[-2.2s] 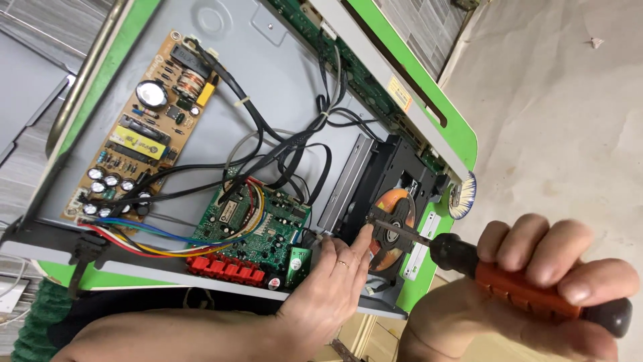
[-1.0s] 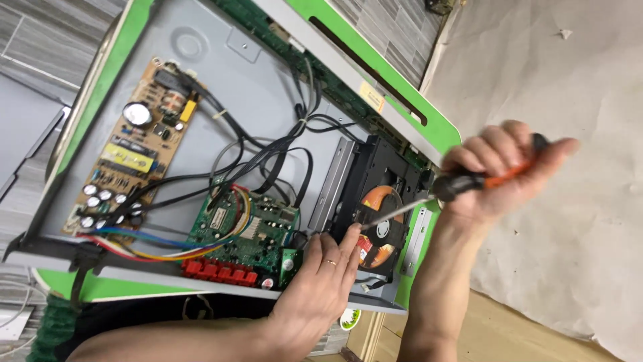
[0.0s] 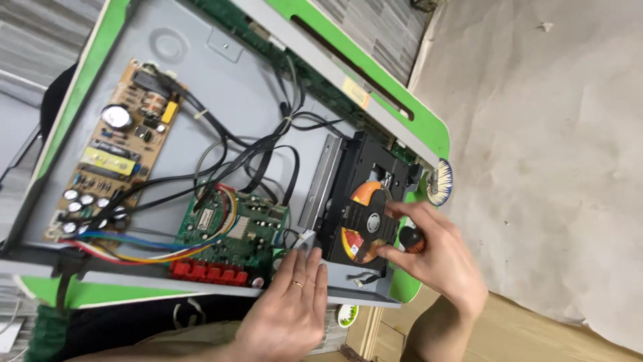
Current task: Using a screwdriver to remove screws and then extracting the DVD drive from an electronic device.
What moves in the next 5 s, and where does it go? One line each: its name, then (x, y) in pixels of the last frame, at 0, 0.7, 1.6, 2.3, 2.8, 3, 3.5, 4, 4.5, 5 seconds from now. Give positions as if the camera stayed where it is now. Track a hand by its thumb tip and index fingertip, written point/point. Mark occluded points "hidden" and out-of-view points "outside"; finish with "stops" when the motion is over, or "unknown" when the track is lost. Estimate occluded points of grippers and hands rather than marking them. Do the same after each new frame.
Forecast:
screwdriver with orange and black handle: (410, 239) (376, 224) (455, 263) (421, 256) (415, 256) (418, 258) (410, 260) (410, 248) (409, 244) (414, 241)
long grey metal bracket: (320, 182) (320, 182) (320, 182) (320, 182) (320, 182) (320, 182) (320, 182) (312, 185) (295, 191) (297, 189)
left hand: (325, 301)/(323, 267) (320, 307)/(322, 276) (313, 301)/(308, 269) (315, 302)/(306, 272) (315, 299)/(307, 270) (317, 294)/(307, 267) (312, 293)/(306, 265) (310, 295)/(305, 275) (313, 294)/(308, 264) (303, 276)/(309, 248)
right hand: (378, 250)/(387, 210) (362, 238)/(374, 214) (573, 294)/(527, 268) (508, 285)/(474, 254) (503, 300)/(469, 260) (511, 328)/(474, 262) (477, 284)/(492, 279) (523, 289)/(479, 268) (520, 287)/(470, 268) (488, 263)/(472, 264)

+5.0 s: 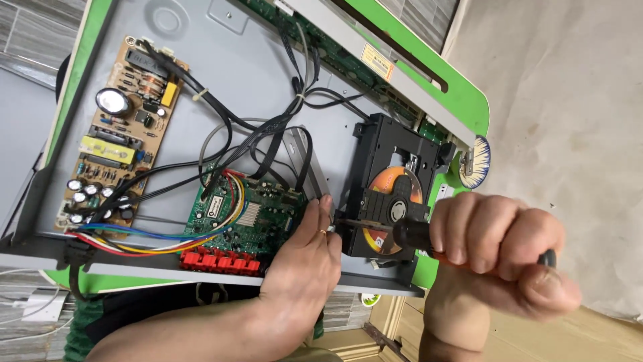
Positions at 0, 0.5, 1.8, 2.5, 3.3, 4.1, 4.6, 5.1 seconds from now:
screwdriver with orange and black handle: (437, 239) (432, 254) (450, 248) (443, 255) (439, 256) (445, 249) (443, 242) (439, 245)
left hand: (318, 263)/(325, 234) (322, 265)/(325, 241) (321, 267)/(322, 240) (319, 265)/(321, 240) (318, 269)/(317, 247) stops
right hand: (532, 274)/(509, 270) (552, 344)/(499, 295) (574, 326)/(504, 247) (511, 341)/(492, 294) (445, 310)/(475, 243) (457, 275)/(521, 252) (483, 270)/(515, 239) (477, 271)/(517, 235)

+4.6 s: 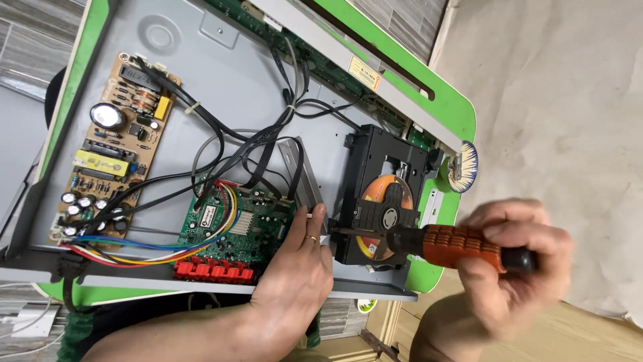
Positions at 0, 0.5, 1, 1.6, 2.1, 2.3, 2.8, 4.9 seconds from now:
screwdriver with orange and black handle: (434, 244) (431, 247) (430, 249) (429, 251) (427, 257) (428, 243) (428, 246) (471, 328)
long grey metal bracket: (303, 181) (302, 180) (304, 179) (307, 180) (307, 180) (308, 181) (309, 181) (328, 186)
left hand: (312, 275)/(314, 256) (313, 273)/(312, 254) (312, 273)/(315, 252) (316, 273)/(318, 249) (315, 273)/(317, 250) (314, 274)/(316, 253) (318, 272)/(317, 248) (392, 338)/(390, 316)
right hand: (471, 269)/(501, 240) (466, 271)/(502, 236) (459, 281)/(495, 234) (459, 278)/(483, 248) (456, 302)/(479, 272) (453, 246)/(491, 216) (466, 298)/(500, 251) (390, 348)/(400, 339)

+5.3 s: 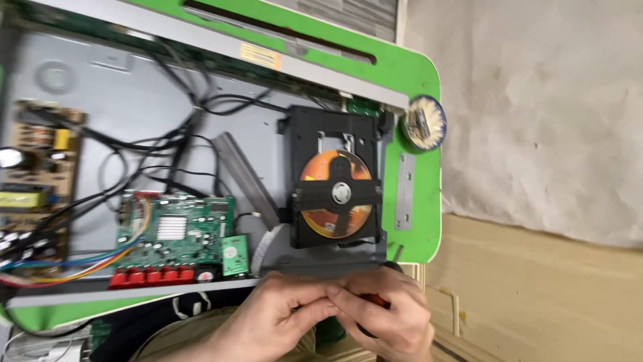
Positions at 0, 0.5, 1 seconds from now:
screwdriver with orange and black handle: (382, 292) (461, 195) (478, 178)
left hand: (340, 305)/(345, 303) (311, 285)/(324, 255) (282, 220)/(281, 163)
right hand: (336, 303)/(331, 291) (444, 173)/(441, 176) (473, 158)/(471, 157)

